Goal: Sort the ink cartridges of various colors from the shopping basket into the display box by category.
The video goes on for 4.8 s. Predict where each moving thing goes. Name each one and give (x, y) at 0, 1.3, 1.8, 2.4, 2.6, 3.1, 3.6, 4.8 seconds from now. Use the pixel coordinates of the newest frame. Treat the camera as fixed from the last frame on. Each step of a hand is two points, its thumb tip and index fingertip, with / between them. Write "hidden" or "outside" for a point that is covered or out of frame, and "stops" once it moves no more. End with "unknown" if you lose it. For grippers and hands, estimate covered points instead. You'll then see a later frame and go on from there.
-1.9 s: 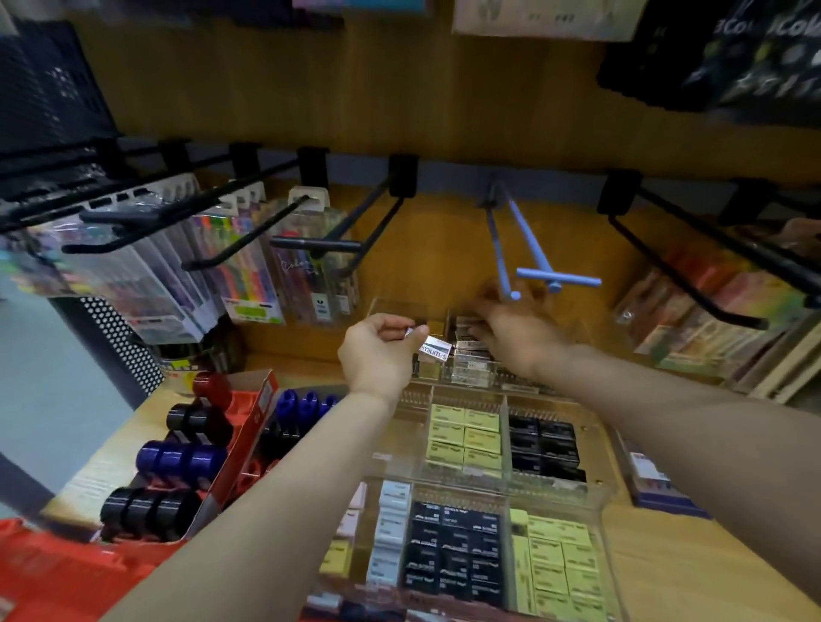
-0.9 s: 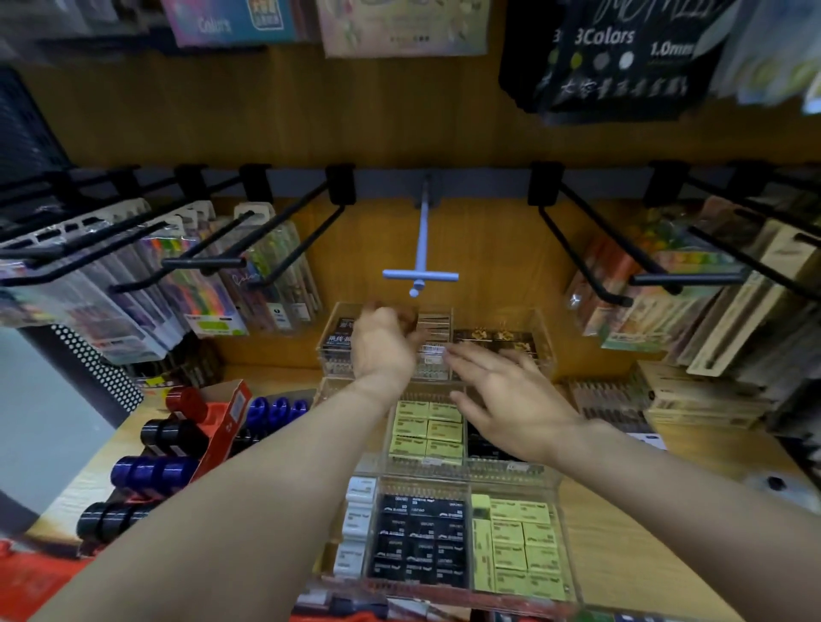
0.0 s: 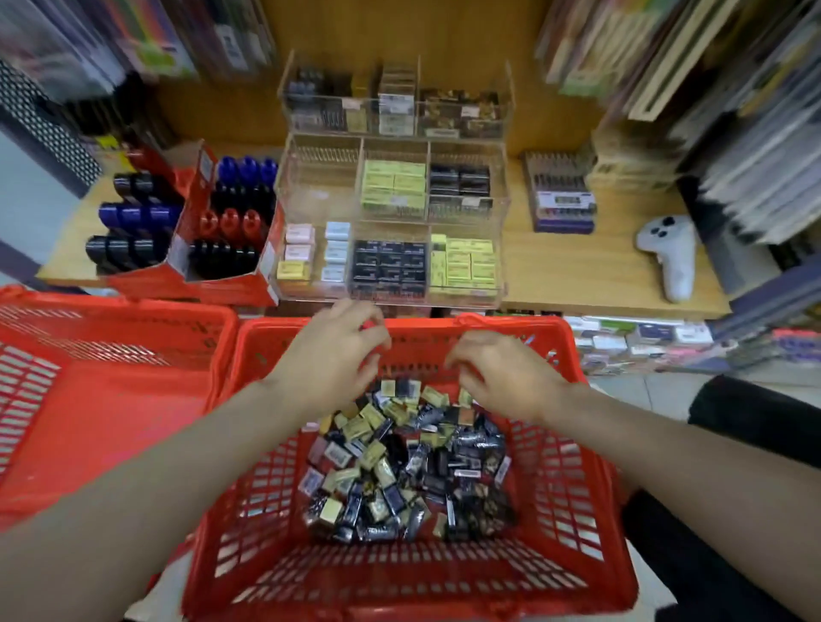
small black and white cartridge box: hidden (464, 401) (439, 418) (392, 444) (381, 444) (403, 444) (384, 435) (381, 420)
bunch of black and gold cartridge boxes: hidden hidden hidden hidden hidden (444, 426) (403, 443) (395, 426)
left hand: (372, 356)/(382, 348) (407, 409)/(403, 393) (439, 434)/(431, 424) (392, 452)/(396, 424) (384, 417)/(406, 427) (394, 430)/(412, 422) (403, 434)/(398, 417) (402, 419)/(402, 401)
right hand: (463, 370)/(446, 364) (471, 408)/(465, 415) (458, 405)/(456, 383) (475, 455)/(477, 429) (468, 448)/(473, 440) (451, 433)/(448, 419) (437, 454)/(438, 445) (437, 428)/(436, 415)

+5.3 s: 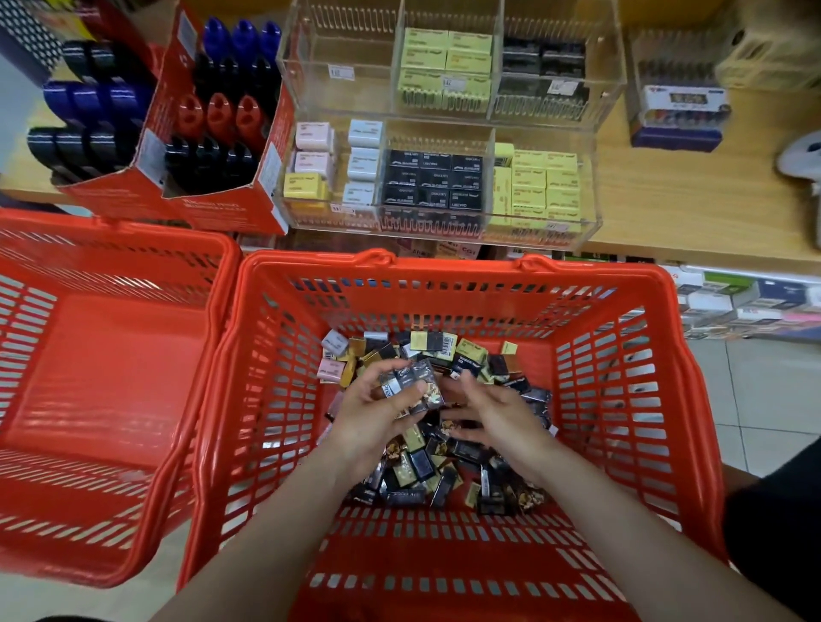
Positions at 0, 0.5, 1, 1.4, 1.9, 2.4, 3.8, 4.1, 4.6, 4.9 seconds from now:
small black and white cartridge box: (391, 385) (365, 365) (341, 376) (324, 331) (438, 98) outside (528, 69) (526, 53) outside outside
bunch of black and gold cartridge boxes: (419, 383) (395, 368) (371, 371) (386, 346) hidden outside (772, 16) (740, 11) outside outside
left hand: (426, 382)/(416, 362) (404, 363)/(391, 345) (383, 374)/(368, 352) (414, 341)/(383, 297) (691, 32)/outside outside outside/(640, 81) outside/(631, 62) outside outside
right hand: (454, 378)/(437, 383) (443, 414)/(447, 395) (439, 416)/(439, 402) (484, 310)/(488, 269) unknown

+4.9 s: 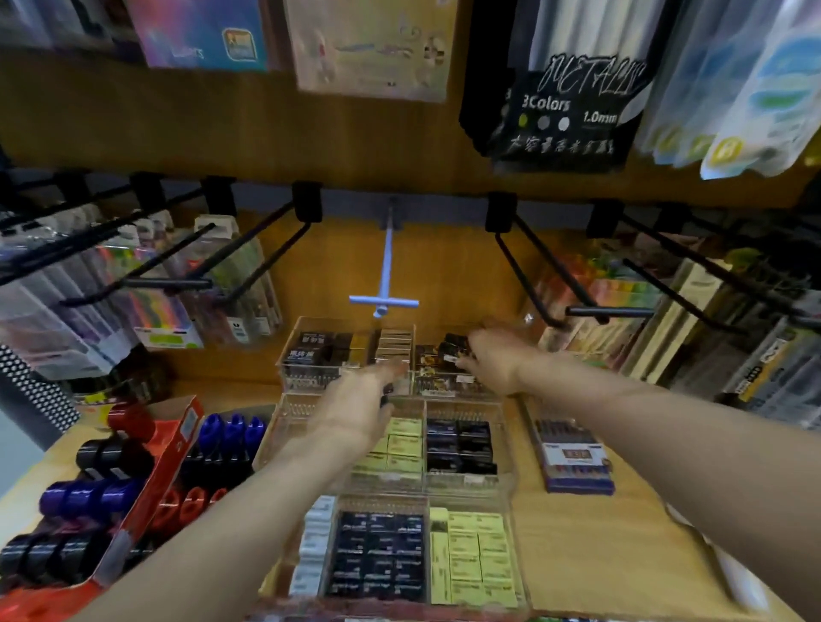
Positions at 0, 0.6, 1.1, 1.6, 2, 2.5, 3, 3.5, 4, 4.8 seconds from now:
small black and white cartridge box: (378, 389) (382, 391) (385, 392) (357, 450) (365, 419) (372, 391) (378, 370) (403, 366) (401, 350) hidden
bunch of black and gold cartridge boxes: (455, 349) (464, 352) (472, 355) stops
left hand: (388, 400)/(405, 362) (392, 404)/(406, 353) (396, 396)/(404, 367) (401, 450)/(398, 413) (377, 393)/(400, 351) (383, 394)/(402, 351) (383, 369)/(387, 342) (399, 373)/(396, 341) (366, 414)/(360, 347) (374, 410)/(377, 355)
right hand: (460, 359)/(470, 355) (416, 364)/(433, 351) (454, 405)/(439, 380) (408, 496)/(422, 475) (478, 339)/(485, 346) (424, 379)/(434, 365) (446, 406)/(433, 380) (411, 379)/(410, 365) (405, 345)/(415, 333) (409, 382)/(396, 360)

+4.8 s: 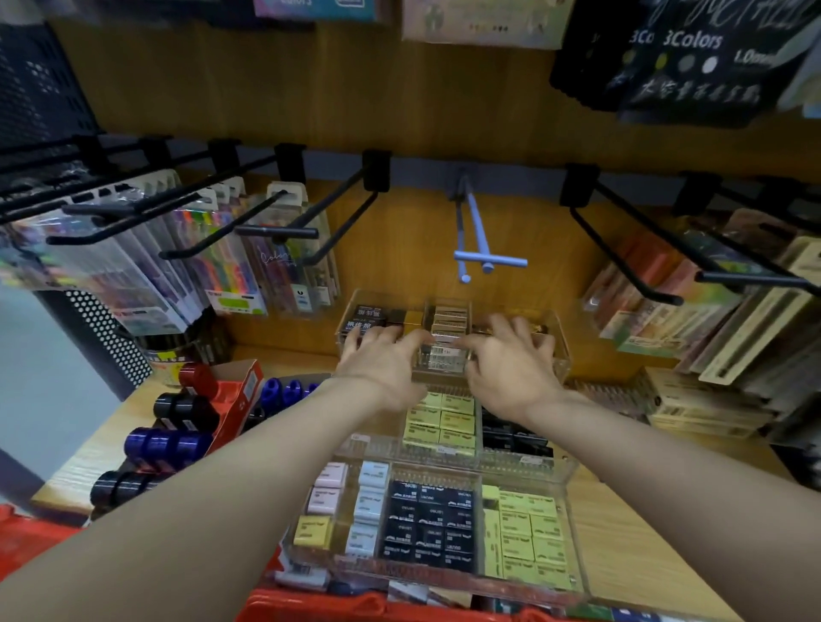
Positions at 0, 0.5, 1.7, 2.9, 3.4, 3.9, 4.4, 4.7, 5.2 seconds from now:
left hand: (428, 384)/(432, 331) outside outside outside outside outside outside outside outside
right hand: (465, 359)/(452, 336) outside outside outside outside outside outside outside outside

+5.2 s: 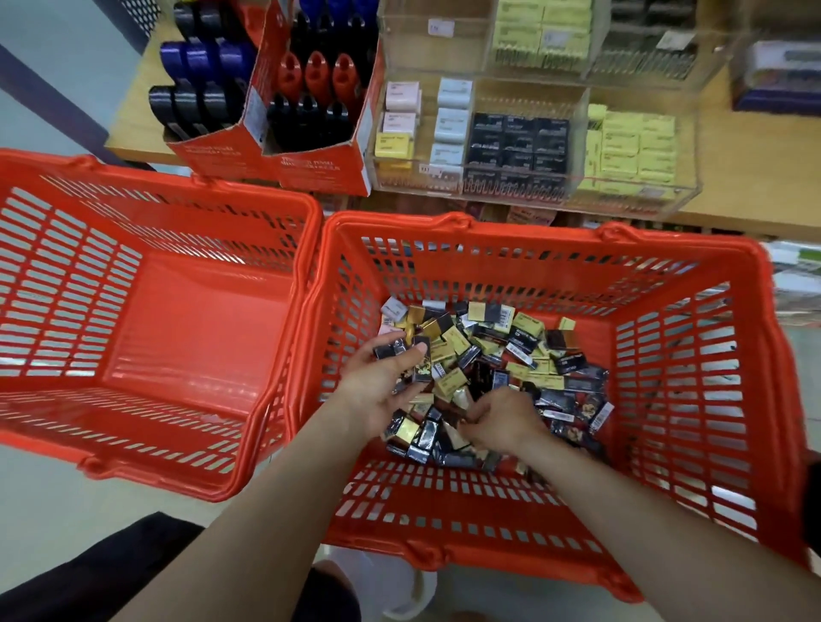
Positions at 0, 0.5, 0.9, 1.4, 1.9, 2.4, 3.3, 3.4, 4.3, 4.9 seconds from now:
handful of dark patterned cartridge boxes: (400, 357) (601, 167) (688, 93) outside outside outside outside outside outside outside
left hand: (430, 350)/(415, 336) (698, 134)/(627, 108) outside/(742, 4) outside outside outside outside outside outside outside
right hand: (457, 427)/(465, 428) (732, 157)/(675, 167) outside outside outside outside outside outside outside outside

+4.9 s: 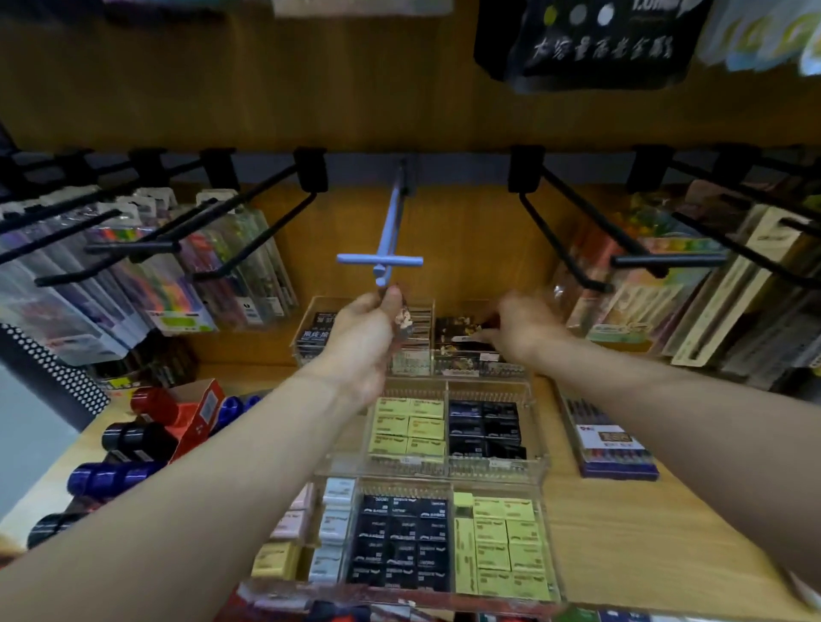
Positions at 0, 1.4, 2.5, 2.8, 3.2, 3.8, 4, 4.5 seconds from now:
handful of dark patterned cartridge boxes: (403, 321) (464, 332) (464, 332) (464, 332) (464, 332) (464, 332) (464, 332) hidden
left hand: (398, 295)/(408, 292) (452, 344)/(447, 352) (491, 362)/(467, 322) (470, 374)/(456, 354) (465, 375)/(458, 345) outside outside outside
right hand: (471, 331)/(478, 316) (455, 369)/(463, 346) (502, 390)/(487, 330) (503, 394)/(489, 337) (497, 386)/(487, 342) outside outside outside

